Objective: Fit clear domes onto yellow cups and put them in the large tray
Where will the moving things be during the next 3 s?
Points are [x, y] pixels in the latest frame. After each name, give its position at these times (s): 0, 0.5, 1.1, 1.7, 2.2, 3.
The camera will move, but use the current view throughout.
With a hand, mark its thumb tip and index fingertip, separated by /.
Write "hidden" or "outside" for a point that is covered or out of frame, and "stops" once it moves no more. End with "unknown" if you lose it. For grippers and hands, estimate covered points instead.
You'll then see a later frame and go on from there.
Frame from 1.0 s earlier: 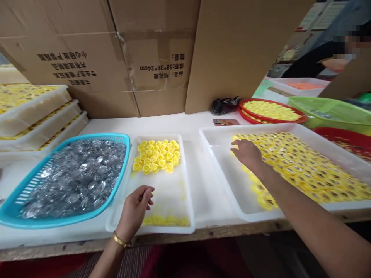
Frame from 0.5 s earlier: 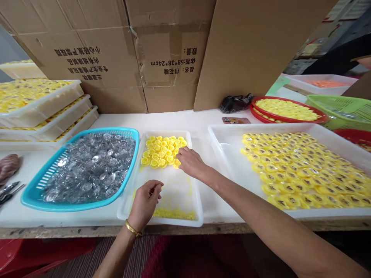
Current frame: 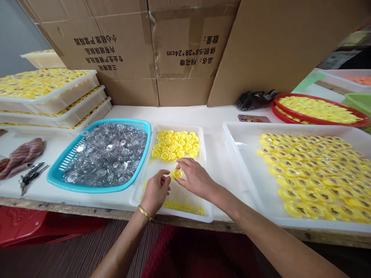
small yellow plastic cup: [177, 175] [171, 181] [173, 177] [175, 172] [173, 179] [174, 179]
left hand: [170, 177]/[171, 175] [170, 173]/[170, 180] [172, 177]/[171, 176] [173, 175]/[171, 178] [175, 179]/[170, 181] [168, 180]/[169, 183]
right hand: [177, 176]/[176, 170] [172, 185]/[170, 177] [174, 182]/[172, 175] [177, 174]/[175, 171] [174, 182]/[170, 177] [173, 182]/[173, 178]

